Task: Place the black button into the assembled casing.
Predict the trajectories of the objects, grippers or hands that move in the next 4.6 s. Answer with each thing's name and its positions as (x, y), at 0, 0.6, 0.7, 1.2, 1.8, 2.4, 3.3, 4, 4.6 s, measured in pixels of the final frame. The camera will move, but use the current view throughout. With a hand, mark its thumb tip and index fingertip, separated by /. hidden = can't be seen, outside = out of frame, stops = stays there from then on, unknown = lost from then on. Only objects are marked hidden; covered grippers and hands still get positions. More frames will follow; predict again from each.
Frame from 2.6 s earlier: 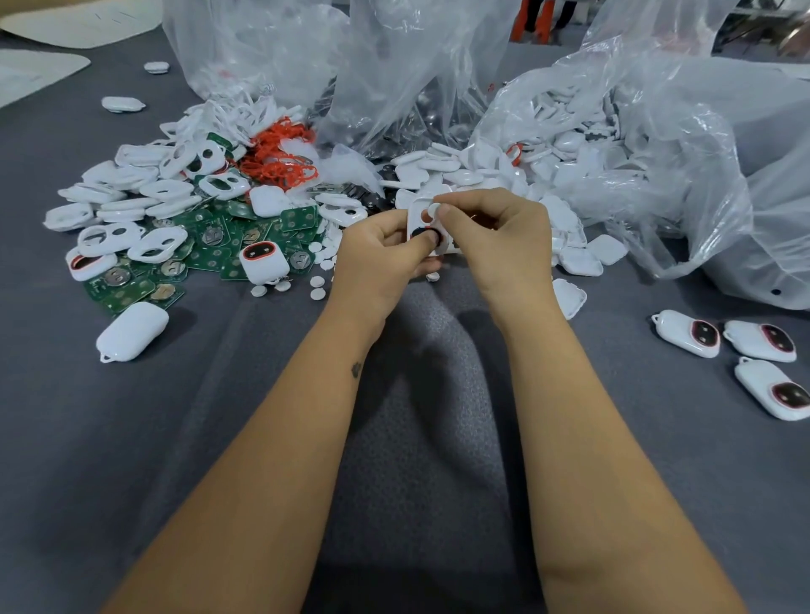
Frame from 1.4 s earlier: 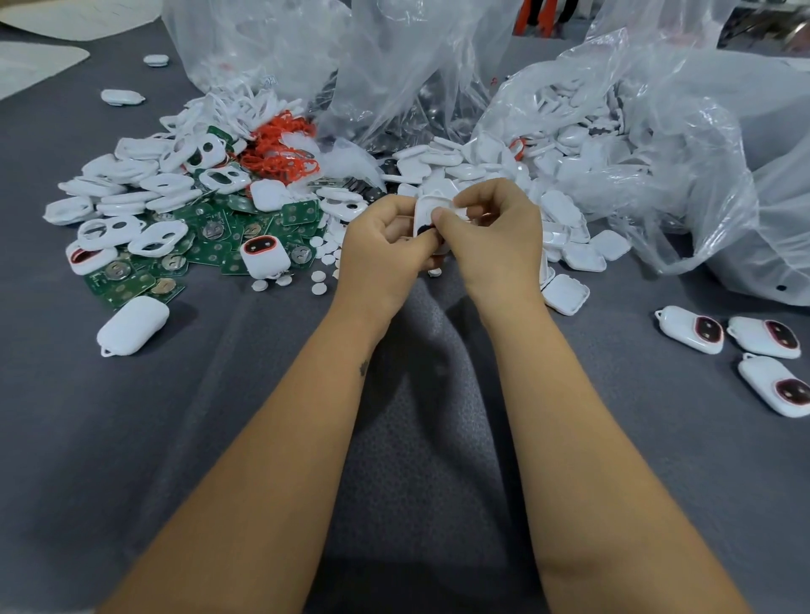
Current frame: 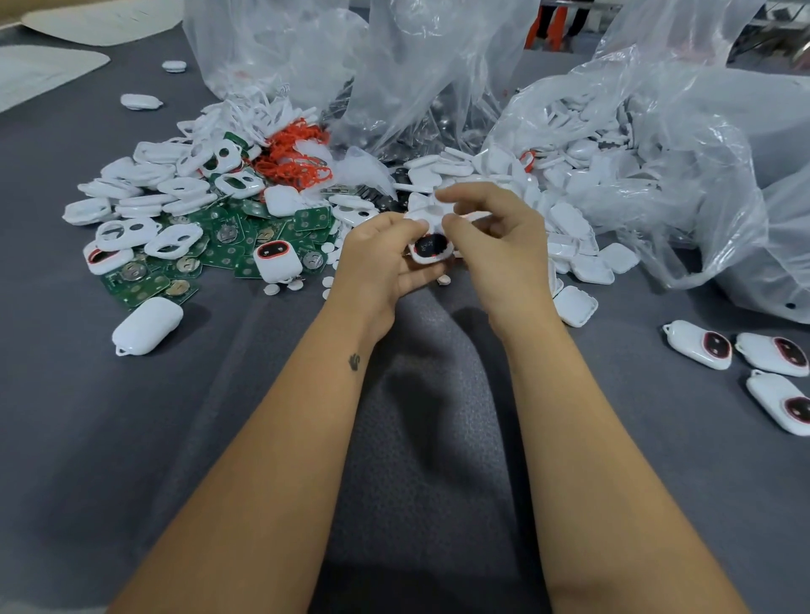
white front casing with black button: (430, 237) (431, 235) (430, 238) (365, 216) (376, 218) (411, 232) (421, 236) (418, 233) (417, 231)
translucent silicone pad: hidden hidden hidden hidden (418, 179) (456, 193) (432, 200) (436, 200) (432, 207)
left hand: (424, 228)/(430, 227) (423, 224)/(435, 223) (428, 230)/(427, 230) (359, 221)/(366, 209) (370, 221)/(379, 213) (411, 227)/(418, 213) (418, 232)/(429, 209) (417, 227)/(418, 216) (417, 229)/(421, 217)
right hand: (448, 224)/(439, 194) (453, 233)/(423, 210) (453, 237)/(423, 214) (397, 188)/(386, 216) (432, 172)/(424, 149) (464, 201)/(464, 193) (450, 207)/(450, 211) (443, 217)/(447, 215) (439, 224)/(441, 231)

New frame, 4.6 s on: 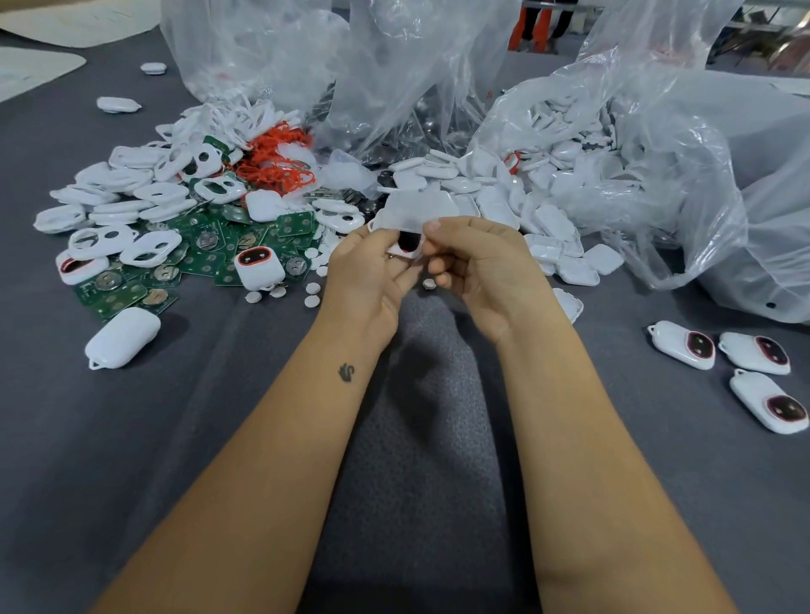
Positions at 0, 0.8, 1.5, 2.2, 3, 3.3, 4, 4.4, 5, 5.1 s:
white front casing with black button: (401, 235) (402, 235) (397, 229) (401, 229) (411, 237) (387, 229) (234, 194) (268, 203) (386, 227) (387, 229)
translucent silicone pad: (415, 211) (408, 215) (402, 222) (403, 227) (412, 236) (389, 229) (236, 193) (271, 203) (389, 227) (390, 229)
green circuit board with coin battery: hidden hidden hidden hidden hidden hidden (286, 230) (345, 241) (439, 213) (440, 212)
left hand: (401, 233)/(405, 221) (399, 230)/(408, 207) (358, 214)/(393, 203) (398, 234)/(404, 205) (407, 239)/(416, 211) (382, 234)/(390, 211) (237, 208)/(237, 176) (269, 218)/(271, 187) (382, 234)/(384, 206) (383, 238)/(388, 211)
right hand: (423, 229)/(425, 235) (417, 234)/(415, 237) (418, 232)/(414, 238) (415, 230)/(415, 247) (421, 236)/(439, 237) (466, 219)/(458, 230) (295, 273)/(269, 224) (343, 253)/(344, 241) (453, 218)/(454, 218) (453, 221)/(455, 218)

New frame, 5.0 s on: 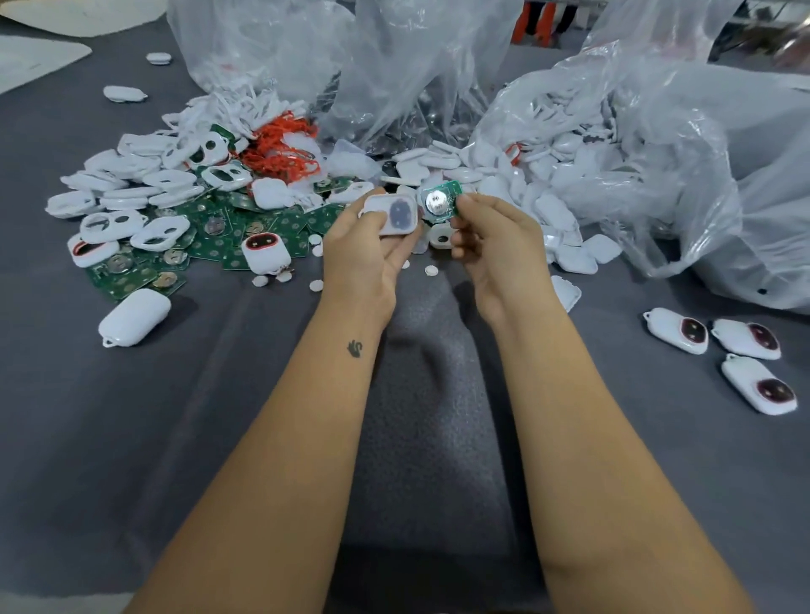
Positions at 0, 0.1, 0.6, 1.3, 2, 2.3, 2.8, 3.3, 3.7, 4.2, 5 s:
white front casing with black button: (390, 214) (390, 217) (408, 222) (415, 225) (418, 222) (417, 223) stops
green circuit board with coin battery: (442, 200) (442, 199) (435, 210) (421, 223) stops
white back cover: hidden hidden hidden hidden hidden hidden hidden (519, 230) (489, 188) (459, 196) (460, 222)
left hand: (385, 221)/(388, 194) (387, 225)/(391, 199) (381, 212)/(411, 204) (400, 212)/(421, 203) (419, 221)/(427, 205) (414, 221)/(425, 210) (418, 226)/(427, 214) (414, 226)/(420, 215) (417, 226)/(421, 213) stops
right hand: (455, 205)/(456, 205) (456, 208)/(458, 205) (458, 208)/(452, 212) (440, 220)/(437, 227) (437, 217)/(451, 220) (437, 217)/(446, 222) (458, 204)/(458, 224) (520, 231)/(521, 205) (490, 198)/(492, 181) (470, 212)/(475, 180) (449, 214)/(438, 221)

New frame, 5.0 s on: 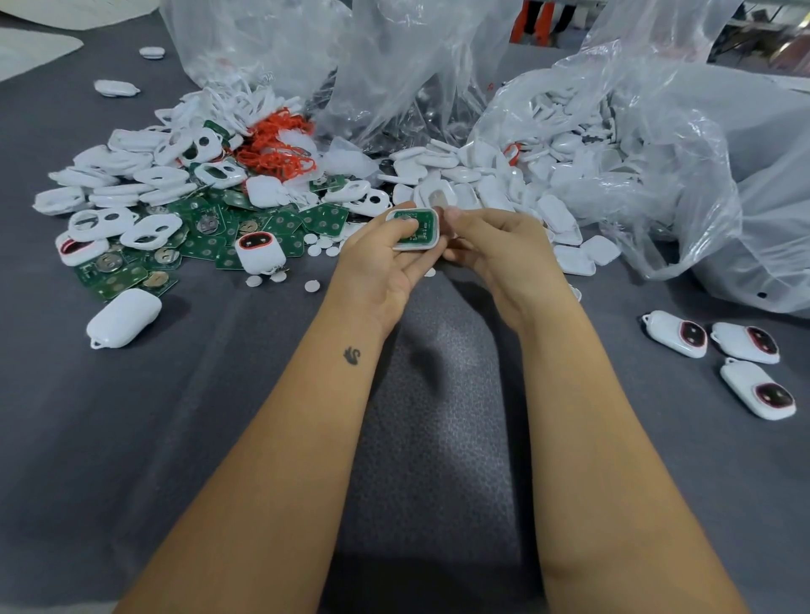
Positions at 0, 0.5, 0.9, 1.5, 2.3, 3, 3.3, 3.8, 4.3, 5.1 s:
white front casing with black button: (411, 228) (413, 230) (411, 229) (415, 237) (417, 220) (420, 224) (428, 222) (431, 226) (425, 223) (418, 215)
white back cover: (458, 222) (464, 205) (451, 203) (421, 228) (418, 218) (422, 223) (429, 221) (432, 224) (426, 222) (420, 214)
left hand: (418, 227)/(424, 214) (414, 225)/(423, 217) (400, 221)/(416, 216) (383, 210)/(421, 219) (404, 212)/(420, 200) (411, 211)/(432, 202) (420, 212)/(439, 203) (421, 211)/(433, 241) (421, 210)/(427, 235) (410, 203)/(422, 219)
right hand: (447, 213)/(436, 220) (453, 216)/(465, 190) (445, 226)/(452, 190) (422, 253)/(418, 216) (452, 202)/(434, 241) (443, 202)/(415, 228) (443, 200)/(426, 234) (448, 201)/(430, 237) (435, 221)/(419, 207) (433, 209)/(411, 223)

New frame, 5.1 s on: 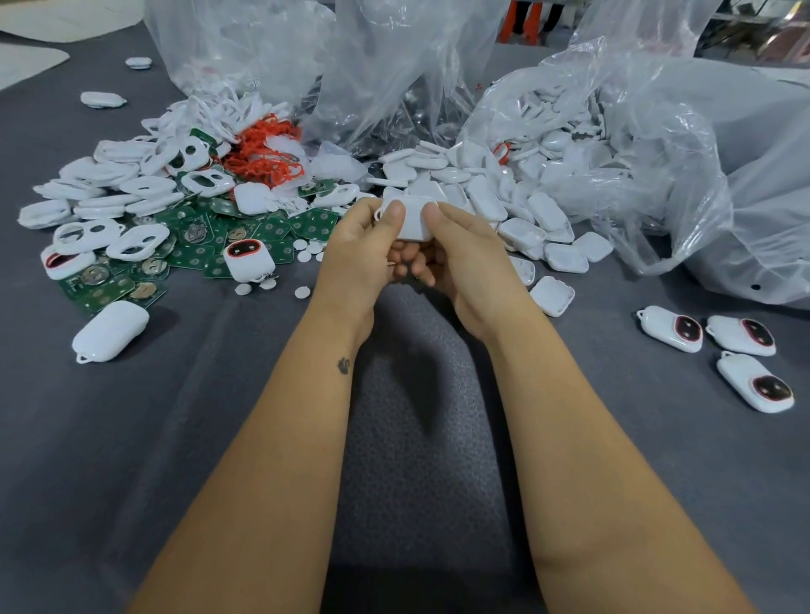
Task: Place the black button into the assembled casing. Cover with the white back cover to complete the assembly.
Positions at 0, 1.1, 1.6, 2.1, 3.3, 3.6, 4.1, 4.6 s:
white front casing with black button: (408, 218) (414, 218) (421, 224) (412, 225) (412, 220) (410, 224) (414, 230) (427, 193)
white back cover: (409, 216) (415, 217) (423, 223) (413, 224) (414, 220) (412, 224) (414, 230) (428, 189)
left hand: (398, 206)/(411, 222) (405, 204)/(417, 217) (412, 210)/(417, 232) (401, 207)/(406, 237) (410, 206)/(415, 214) (405, 210)/(413, 207) (398, 208)/(414, 213) (409, 216)/(411, 186)
right hand: (422, 211)/(400, 226) (437, 187)/(408, 219) (438, 193)/(413, 228) (418, 218)/(405, 211) (428, 207)/(404, 214) (422, 207)/(402, 216) (421, 209)/(406, 212) (430, 215)/(433, 171)

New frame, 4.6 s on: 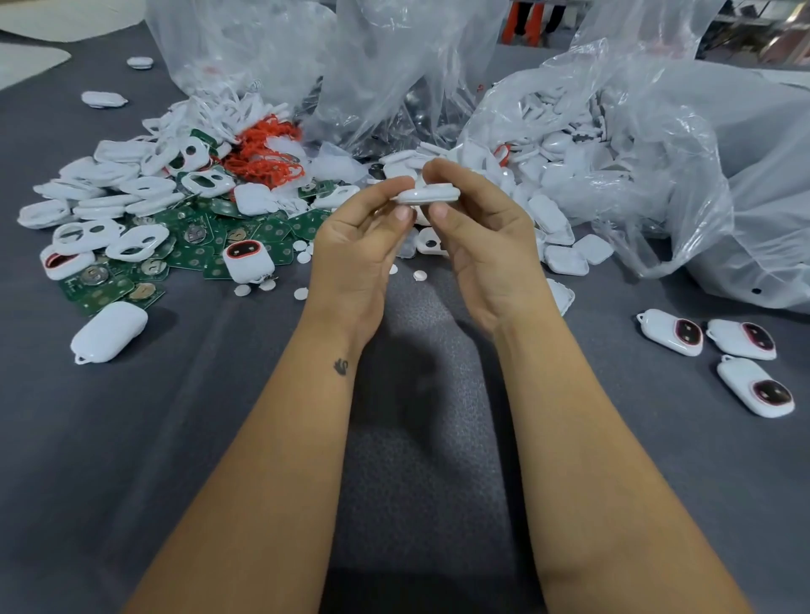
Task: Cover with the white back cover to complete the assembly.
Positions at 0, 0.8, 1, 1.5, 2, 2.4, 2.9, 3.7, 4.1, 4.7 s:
white front casing with black button: (427, 195) (419, 235) (421, 236) (409, 209) (421, 212) (418, 213) (410, 251) hidden hidden (421, 222)
white back cover: (428, 191) (419, 235) (421, 236) (409, 206) (424, 204) (419, 211) (413, 254) hidden hidden (421, 219)
left hand: (408, 217)/(411, 187) (408, 218)/(416, 215) (407, 218)/(417, 219) (384, 210)/(399, 205) (407, 210)/(412, 203) (396, 214)/(394, 181) (403, 209)/(411, 190) (378, 202)/(432, 235) (365, 203)/(408, 240) (409, 206)/(429, 212)
right hand: (429, 216)/(433, 173) (424, 217)/(424, 218) (423, 211)/(423, 216) (404, 214)/(409, 194) (423, 208)/(423, 241) (413, 226)/(408, 200) (409, 206)/(397, 255) (384, 228)/(394, 279) (378, 229)/(374, 257) (435, 206)/(430, 213)

